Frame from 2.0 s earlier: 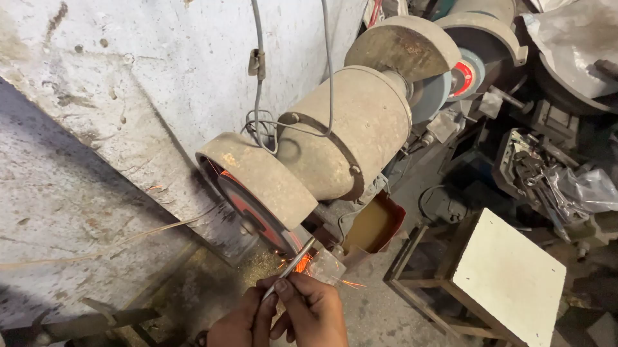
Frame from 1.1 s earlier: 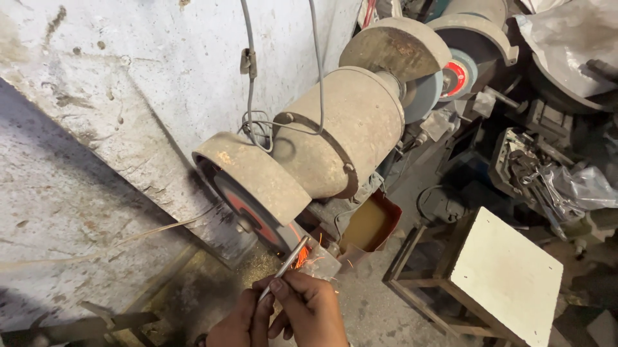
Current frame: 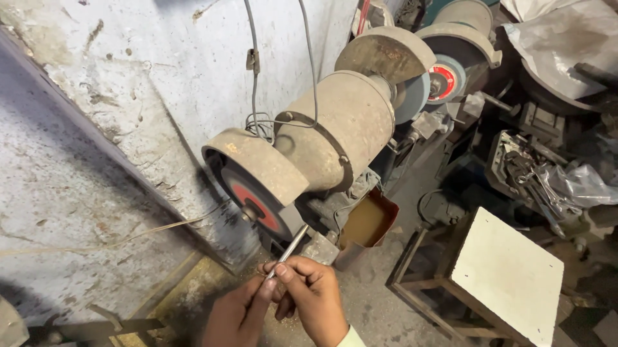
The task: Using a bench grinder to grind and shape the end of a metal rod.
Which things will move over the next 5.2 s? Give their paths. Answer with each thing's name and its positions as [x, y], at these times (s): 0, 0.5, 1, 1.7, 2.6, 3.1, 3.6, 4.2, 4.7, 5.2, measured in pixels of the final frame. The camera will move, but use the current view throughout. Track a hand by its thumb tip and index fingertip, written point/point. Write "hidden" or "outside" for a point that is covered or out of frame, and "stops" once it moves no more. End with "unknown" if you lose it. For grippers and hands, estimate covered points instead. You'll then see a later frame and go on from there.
left hand: [269, 283]/[275, 292] [269, 276]/[271, 260] [271, 273]/[272, 259] [270, 277]/[270, 261] [271, 281]/[267, 269] [271, 281]/[268, 266] [269, 279]/[268, 266] [270, 277]/[268, 258] [270, 284]/[276, 284] [270, 281]/[269, 261]

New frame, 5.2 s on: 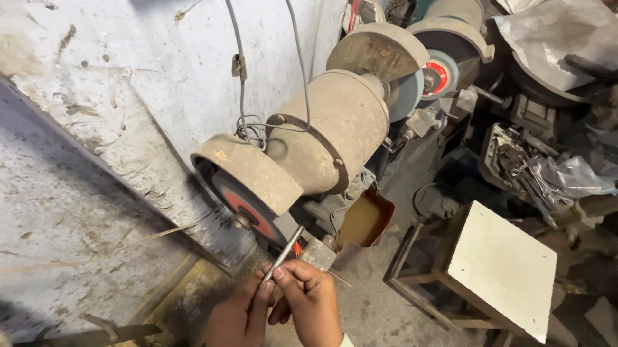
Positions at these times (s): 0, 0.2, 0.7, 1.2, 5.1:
right hand: [279, 270]/[269, 278] [279, 269]/[265, 274] [276, 269]/[265, 274] [274, 269]/[264, 273] [460, 165]/[463, 160]

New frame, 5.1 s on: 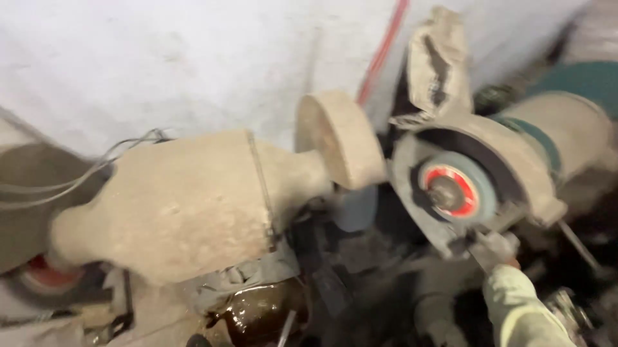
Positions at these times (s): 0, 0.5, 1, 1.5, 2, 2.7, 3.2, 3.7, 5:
thin steel rod: hidden hidden outside [203, 331] [203, 329] [215, 314] [216, 307] [215, 307] [214, 314]
small T-shaped metal wheel dresser: [486, 242] [495, 279] [321, 335] [253, 309] [246, 305] [243, 292] stops
right hand: [480, 233]/[485, 228] [489, 273]/[480, 278] outside/[318, 321] [248, 336]/[255, 334] [244, 328]/[247, 322] [244, 317]/[245, 306] [248, 307]/[250, 301] [247, 310]/[248, 304] [245, 312]/[248, 305]

